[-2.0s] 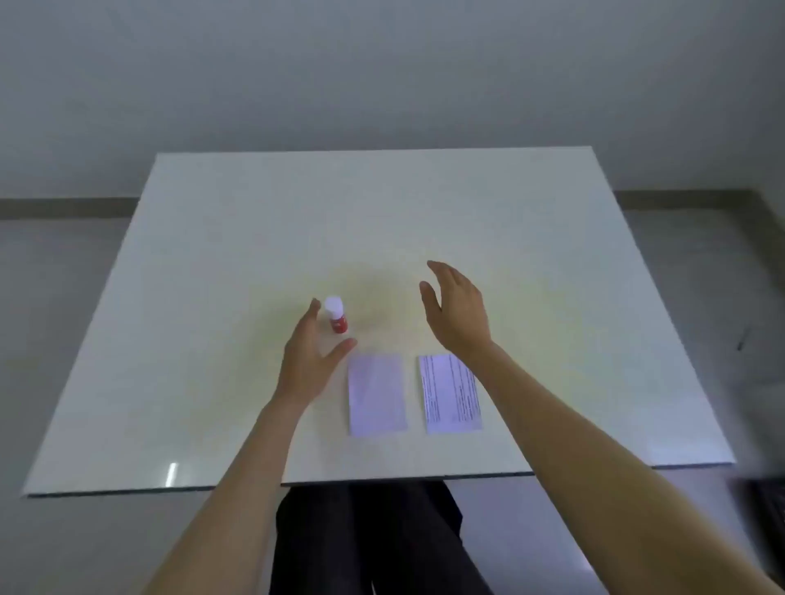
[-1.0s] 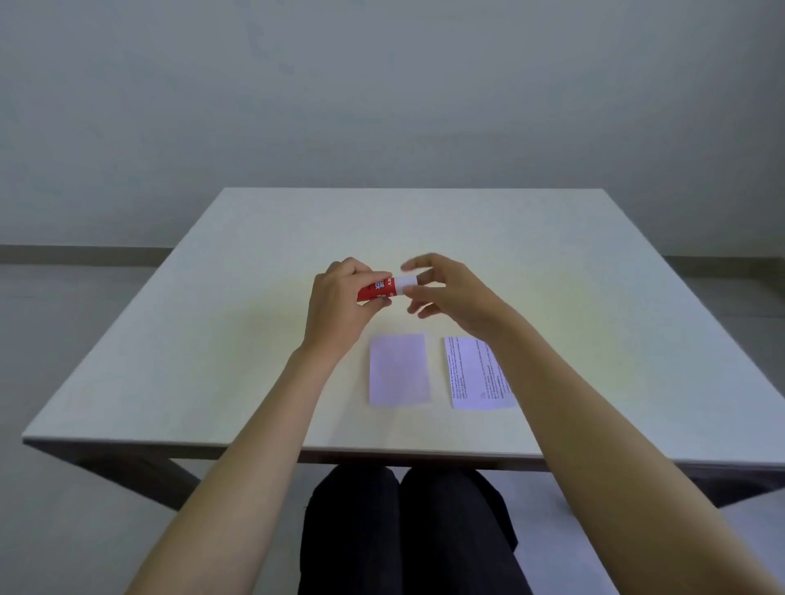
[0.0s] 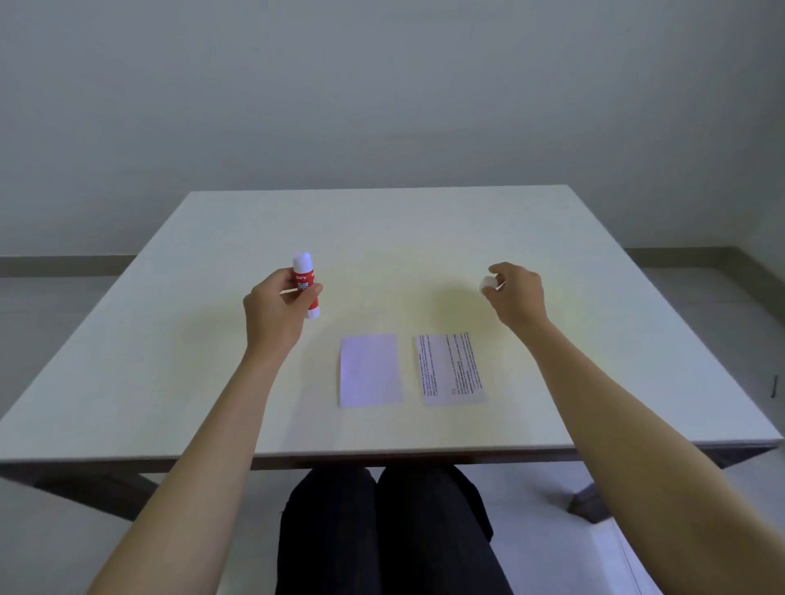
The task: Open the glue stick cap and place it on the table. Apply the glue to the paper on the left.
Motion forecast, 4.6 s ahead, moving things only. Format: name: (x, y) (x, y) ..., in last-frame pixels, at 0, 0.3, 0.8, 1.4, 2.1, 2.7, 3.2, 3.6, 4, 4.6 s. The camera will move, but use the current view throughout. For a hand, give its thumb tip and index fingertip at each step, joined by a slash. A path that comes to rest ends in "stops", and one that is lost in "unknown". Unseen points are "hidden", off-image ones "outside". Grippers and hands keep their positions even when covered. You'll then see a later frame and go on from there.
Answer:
red glue stick: (305, 285) (328, 281) (390, 246) (395, 257) (394, 257) (391, 265) (406, 313) (379, 328) (390, 328) (382, 353)
left hand: (313, 286)/(311, 288) (334, 283)/(333, 282) (400, 241)/(393, 248) (407, 249)/(396, 256) (409, 252)/(397, 255) (406, 262)/(398, 264) (354, 377)/(350, 323) (361, 393)/(357, 329) stops
right hand: (491, 284)/(492, 270) (491, 298)/(496, 267) (409, 272)/(398, 271) (427, 257)/(413, 289) (425, 260)/(413, 289) (417, 263)/(399, 278) (406, 310)/(402, 311) (377, 329)/(372, 329) (388, 330)/(382, 333) (378, 355)/(374, 363)

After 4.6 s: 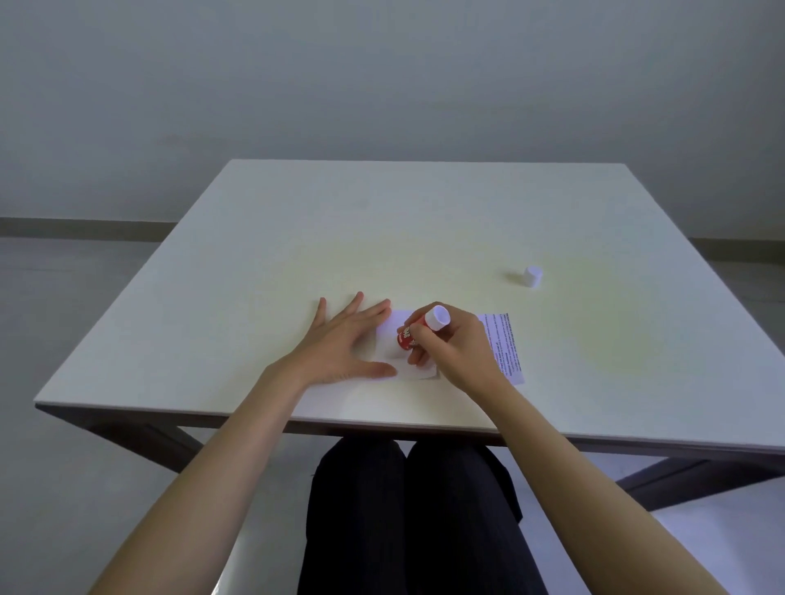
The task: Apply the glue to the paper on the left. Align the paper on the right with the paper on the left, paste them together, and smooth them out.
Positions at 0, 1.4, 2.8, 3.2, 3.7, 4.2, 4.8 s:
red glue stick: (420, 329) (465, 296) (461, 312) (437, 319) (446, 296) (358, 242) (359, 251)
blank paper slip: (406, 346) (406, 346) (419, 337) (406, 344) stops
left hand: (395, 370)/(391, 303) (395, 369)/(391, 305) (420, 358)/(393, 309) (394, 365)/(392, 308) (397, 351)/(389, 291) (364, 222)/(362, 239) (363, 241)/(359, 246)
right hand: (416, 331)/(411, 338) (463, 293)/(456, 299) (459, 305)/(454, 311) (436, 315)/(431, 322) (460, 290)/(462, 289) (413, 327)/(414, 315) (372, 413)/(402, 402)

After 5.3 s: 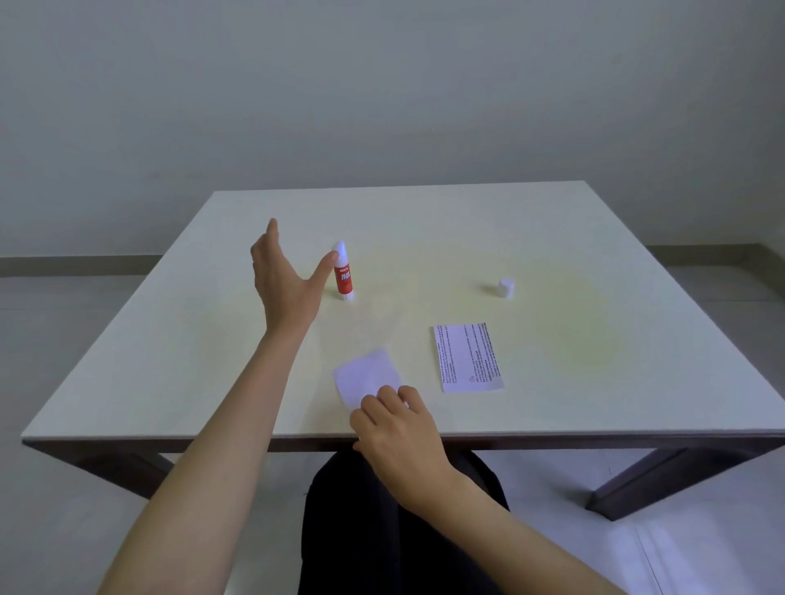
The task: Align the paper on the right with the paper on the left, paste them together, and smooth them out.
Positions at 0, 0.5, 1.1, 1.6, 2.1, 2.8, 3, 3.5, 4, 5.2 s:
blank paper slip: (369, 382) (419, 289) (468, 348) (467, 352) (467, 358) (448, 355) stops
left hand: (333, 253)/(275, 224) (394, 309)/(395, 332) (448, 356)/(439, 367) (445, 362)/(434, 373) (449, 364)/(433, 345) (436, 363)/(430, 326) (440, 369)/(430, 325) (441, 375)/(429, 323) stops
right hand: (372, 455)/(373, 444) (456, 312)/(452, 317) (497, 357)/(500, 368) (495, 364)/(498, 374) (496, 366)/(501, 349) (475, 355)/(471, 341) (464, 346)/(466, 333) (431, 364)/(433, 325) (422, 388)/(419, 339) (450, 357)/(457, 316)

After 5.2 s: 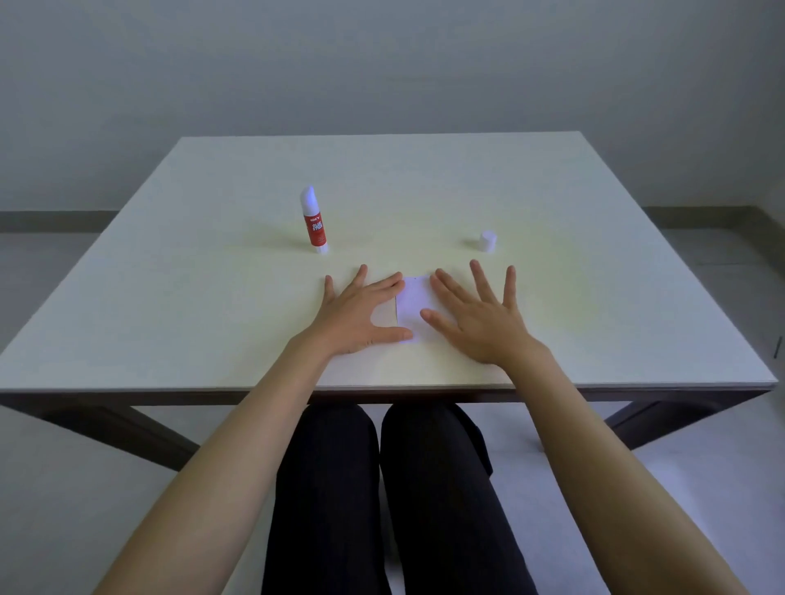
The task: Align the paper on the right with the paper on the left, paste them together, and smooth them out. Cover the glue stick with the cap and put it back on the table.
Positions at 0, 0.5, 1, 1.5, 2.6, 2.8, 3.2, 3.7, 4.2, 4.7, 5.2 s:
red glue stick: (314, 223) (314, 223) (314, 223) (321, 217) (421, 234) (416, 236) (406, 235) (375, 250) (381, 263) (371, 281) (378, 278)
white glue stick cap: (488, 240) (488, 240) (488, 240) (488, 240) (488, 240) (488, 240) (488, 240) (458, 237) (415, 229) (396, 266) (396, 268)
left hand: (413, 332)/(403, 277) (413, 333)/(403, 278) (389, 300)/(383, 249) (328, 220)/(333, 234) (432, 228)/(433, 234) (424, 231)/(423, 235) (417, 226)/(411, 232) (383, 255)/(382, 262) (393, 263)/(394, 250) (387, 287)/(371, 270) (395, 287)/(373, 272)
right hand: (425, 311)/(435, 270) (426, 306)/(431, 266) (465, 297)/(473, 268) (468, 301)/(468, 277) (435, 272)/(447, 275) (441, 242)/(425, 272) (407, 275)/(436, 255) (462, 239)/(457, 228) (420, 238)/(405, 215) (390, 265)/(393, 261) (397, 250)/(426, 284)

